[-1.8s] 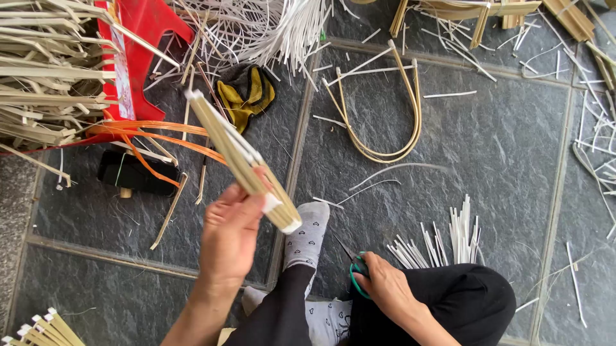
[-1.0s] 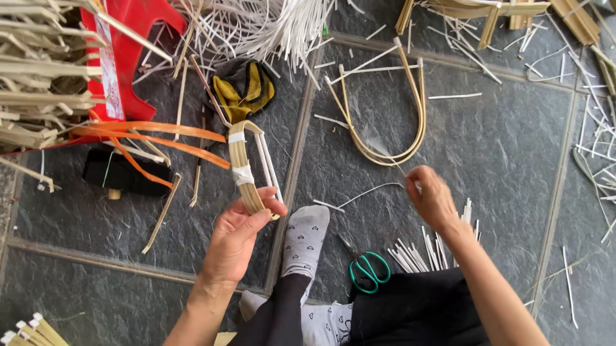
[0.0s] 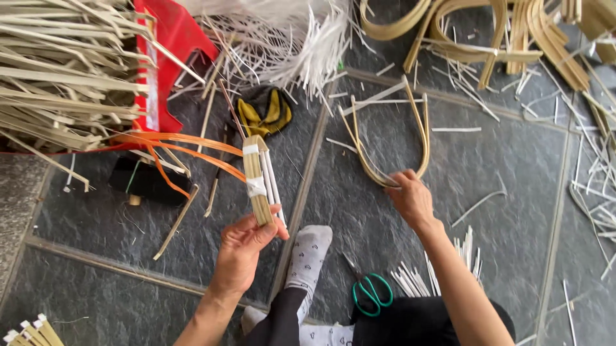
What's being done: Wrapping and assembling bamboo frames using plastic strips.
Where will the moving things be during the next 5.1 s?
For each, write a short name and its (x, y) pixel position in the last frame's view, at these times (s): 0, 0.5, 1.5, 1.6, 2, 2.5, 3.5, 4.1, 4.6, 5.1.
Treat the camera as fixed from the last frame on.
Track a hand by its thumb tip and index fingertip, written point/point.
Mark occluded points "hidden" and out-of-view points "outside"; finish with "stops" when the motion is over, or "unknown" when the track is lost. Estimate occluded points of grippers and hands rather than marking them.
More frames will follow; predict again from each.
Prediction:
U-shaped bamboo frame bundle with white wrapping: (258, 183) (243, 186) (284, 196) (282, 195) (320, 199) (331, 218) (330, 226) (318, 246) (310, 245) (331, 231)
pair of thin U-shaped bamboo frames: (388, 136) (314, 182) (509, 209) (575, 217) (439, 168) (426, 162) stops
long white plastic strip: (373, 163) hidden hidden hidden hidden (336, 229) (327, 279) (330, 311) (305, 294) (306, 318)
left hand: (273, 230)/(278, 210) (263, 235)/(267, 213) (287, 246)/(299, 215) (286, 245)/(297, 214) (302, 248)/(313, 237) (315, 255)/(320, 225) (319, 258)/(327, 233) (333, 276)/(346, 255) (335, 274)/(347, 258) (319, 246)/(325, 251)
right hand: (387, 189)/(390, 180) (350, 232)/(344, 224) (495, 258)/(496, 252) (547, 253)/(552, 256) (427, 213)/(432, 210) (360, 245)/(353, 237) (373, 282)/(366, 271) (364, 266)/(362, 241) (339, 276)/(337, 265) (356, 271)/(333, 261)

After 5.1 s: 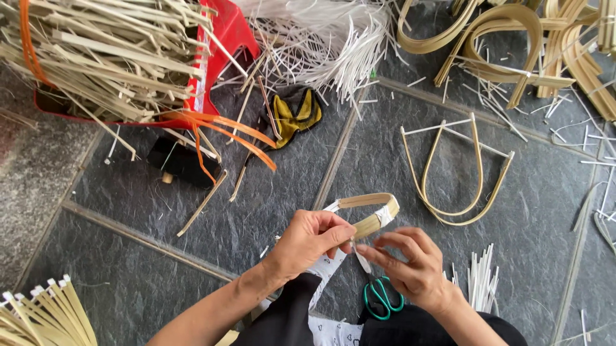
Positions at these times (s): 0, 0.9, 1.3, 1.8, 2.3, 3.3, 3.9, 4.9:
U-shaped bamboo frame bundle with white wrapping: (361, 217) (341, 229) (343, 230) (351, 227) (336, 223) (346, 222) (340, 225) (372, 208)
long white plastic strip: (361, 258) (371, 295) (368, 228) (360, 262) (363, 265) (357, 242) (368, 249) hidden
left hand: (349, 230)/(353, 236) (367, 270)/(376, 268) (371, 272)/(370, 262) (364, 246)/(366, 247) (364, 251)/(371, 253) (354, 243)/(355, 244) (362, 255)/(370, 257) unknown
right hand: (380, 260)/(362, 244) (374, 258)/(375, 250) (374, 239)/(383, 242) (380, 253)/(384, 244) (370, 245)/(368, 232) (377, 254)/(377, 245) (371, 242)/(374, 235) (424, 208)/(407, 215)

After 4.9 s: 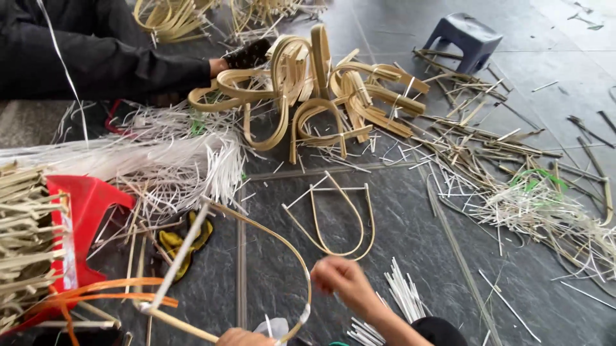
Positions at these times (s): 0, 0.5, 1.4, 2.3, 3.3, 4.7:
U-shaped bamboo frame bundle with white wrapping: (283, 296) (296, 282) (289, 287) (302, 301) (342, 305) (359, 331)
long white plastic strip: hidden hidden hidden (292, 310) (294, 317) (289, 337)
right hand: (318, 272)/(311, 285) (302, 315)/(300, 315) (305, 303)/(303, 303) (302, 308)/(298, 299) (295, 319)/(293, 311) outside

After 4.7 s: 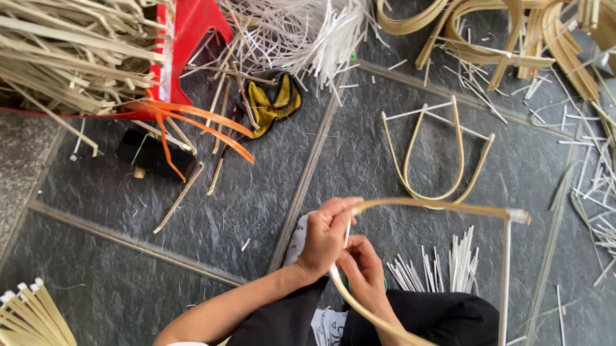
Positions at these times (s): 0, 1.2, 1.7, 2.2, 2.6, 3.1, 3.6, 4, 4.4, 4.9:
U-shaped bamboo frame bundle with white wrapping: (424, 269) (361, 175) (306, 155) (315, 159) (314, 156) (342, 171) (394, 236) (409, 242) (412, 243) (336, 270)
green-handled scissors: (366, 277) (366, 277) (358, 279) (365, 274) (358, 259) (380, 249) (445, 239) (445, 239) (445, 239) (418, 245)
long white plastic strip: (347, 233) (352, 266) (343, 227) (364, 220) (364, 224) hidden hidden hidden hidden hidden
left hand: (350, 209)/(360, 198) (360, 238)/(363, 236) (310, 207)/(316, 186) (322, 218)/(320, 202) (330, 224)/(330, 211) (329, 251)/(334, 238) (378, 250)/(398, 253) (403, 266)/(420, 279) (398, 269)/(419, 281) (397, 211)/(410, 208)
right hand: (341, 253)/(341, 248) (357, 283)/(365, 309) (363, 292)/(372, 274) (357, 279)/(364, 269) (334, 264)/(358, 249) (378, 244)/(382, 234) (417, 214)/(411, 210) (418, 214)/(415, 208) (421, 213)/(415, 206) (359, 237)/(356, 242)

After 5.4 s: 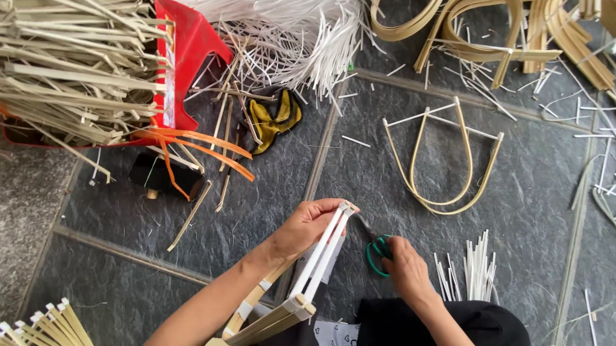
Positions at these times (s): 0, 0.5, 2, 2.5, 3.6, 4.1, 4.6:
U-shaped bamboo frame bundle with white wrapping: (284, 288) (291, 289) (281, 295) (280, 294) (322, 206) (443, 281) outside
green-handled scissors: (376, 248) (410, 232) (373, 238) (373, 240) (387, 239) (407, 238) (407, 238)
left hand: (339, 213)/(356, 210) (339, 212)/(352, 211) (340, 222)/(355, 218) (340, 226)/(354, 222) (280, 146)/(284, 137) (361, 207)/(373, 174) (308, 140)/(337, 113)
right hand: (384, 261)/(390, 243) (404, 225)/(416, 207) (353, 246)/(374, 227) (357, 239)/(375, 238) (391, 233)/(378, 221) (472, 326)/(459, 315) outside

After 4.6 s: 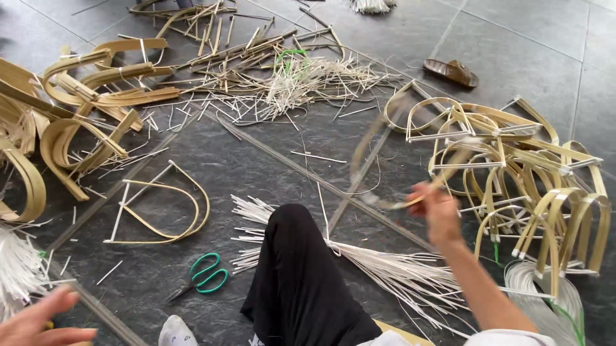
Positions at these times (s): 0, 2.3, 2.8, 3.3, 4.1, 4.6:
pair of thin U-shaped bamboo frames: (159, 204) (159, 204) (159, 204) (159, 204) (159, 204) (128, 215)
right hand: (429, 188)/(418, 190) (345, 303)/(335, 306) outside outside (216, 223)/(190, 213) (204, 221)/(201, 219)

